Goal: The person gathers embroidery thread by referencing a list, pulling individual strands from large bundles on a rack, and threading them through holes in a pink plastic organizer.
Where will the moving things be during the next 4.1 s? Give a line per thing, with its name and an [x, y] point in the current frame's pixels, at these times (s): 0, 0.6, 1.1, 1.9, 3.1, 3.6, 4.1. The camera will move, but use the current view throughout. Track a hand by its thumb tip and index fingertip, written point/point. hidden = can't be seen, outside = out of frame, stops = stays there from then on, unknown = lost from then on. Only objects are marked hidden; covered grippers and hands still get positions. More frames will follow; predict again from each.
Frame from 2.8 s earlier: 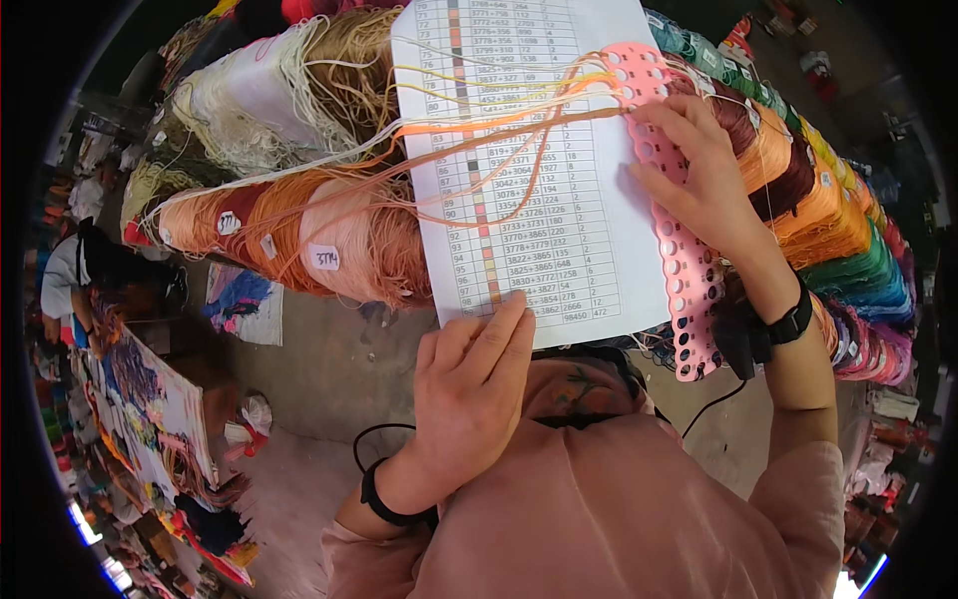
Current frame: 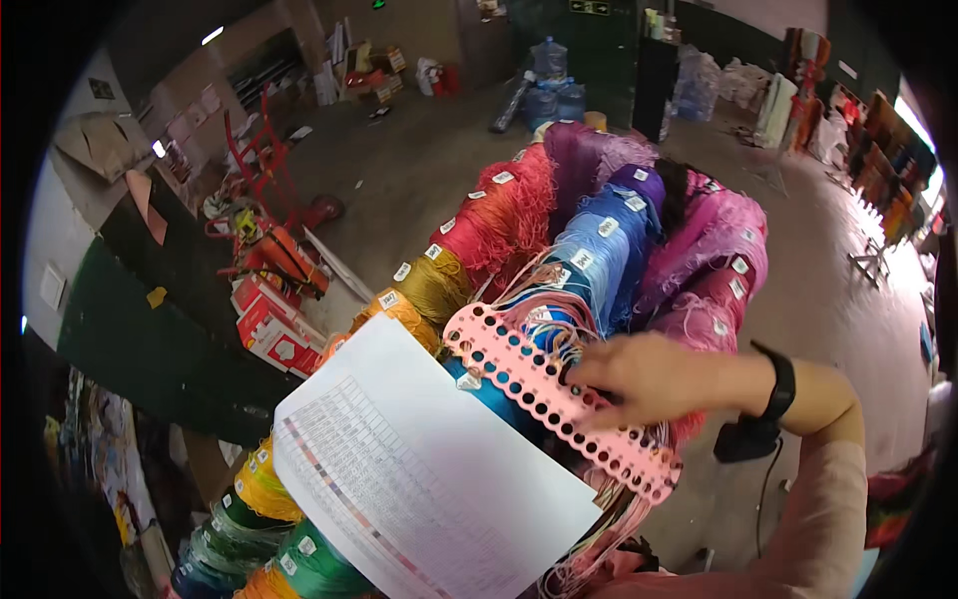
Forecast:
pink plastic thread organizer: [557, 401] [553, 376] [553, 376] [553, 376] [553, 376] [566, 375] [563, 372]
orange-red embroidery thread strands: hidden [671, 323] [668, 318] [669, 320] [804, 331] hidden hidden
left hand: outside/[425, 588] outside/[407, 598] outside outside [573, 567]/[578, 543] [501, 387]/[493, 371] [474, 362]/[481, 355]
right hand: [596, 417]/[577, 370] [502, 202]/[506, 206] [497, 182]/[501, 184] [493, 188]/[499, 187] [808, 68]/[791, 67] [497, 340]/[482, 329] [484, 334]/[467, 330]

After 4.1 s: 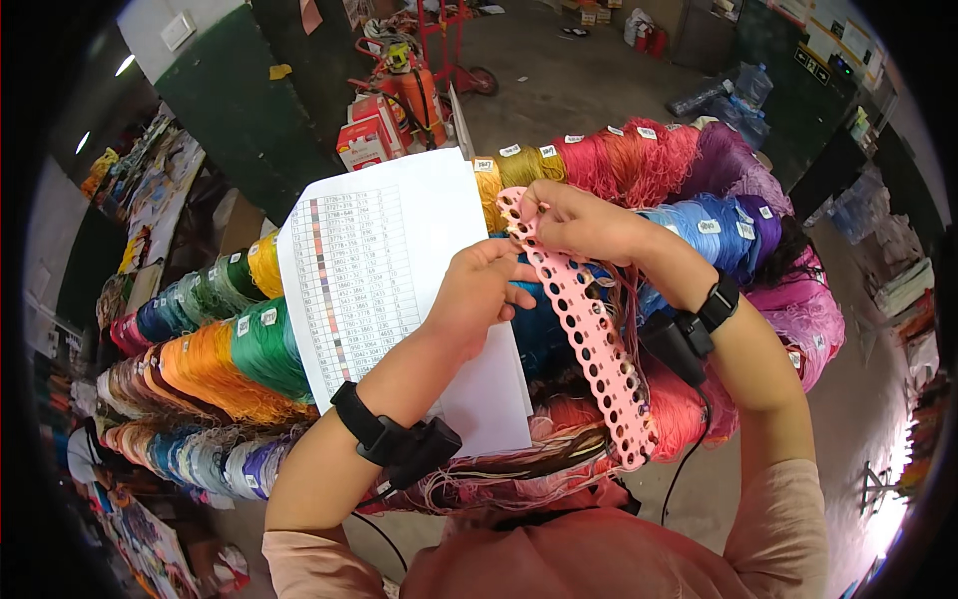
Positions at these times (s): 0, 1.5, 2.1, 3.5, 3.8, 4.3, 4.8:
pink plastic thread organizer: [584, 322] [595, 336] [600, 328] [606, 331] [606, 328] [608, 303] [611, 301]
orange-red embroidery thread strands: hidden [378, 319] [414, 304] stops
left hand: [514, 252]/[525, 252] [168, 403]/[169, 395] [342, 465]/[336, 450] [395, 462]/[391, 440] [395, 463]/[393, 439] [331, 475]/[322, 458] [221, 385]/[223, 384]
right hand: [539, 235]/[528, 223] [545, 289]/[526, 239] [582, 319]/[564, 269] [578, 319]/[565, 272] [582, 319]/[569, 273] [599, 307]/[583, 262] [602, 304]/[582, 260]

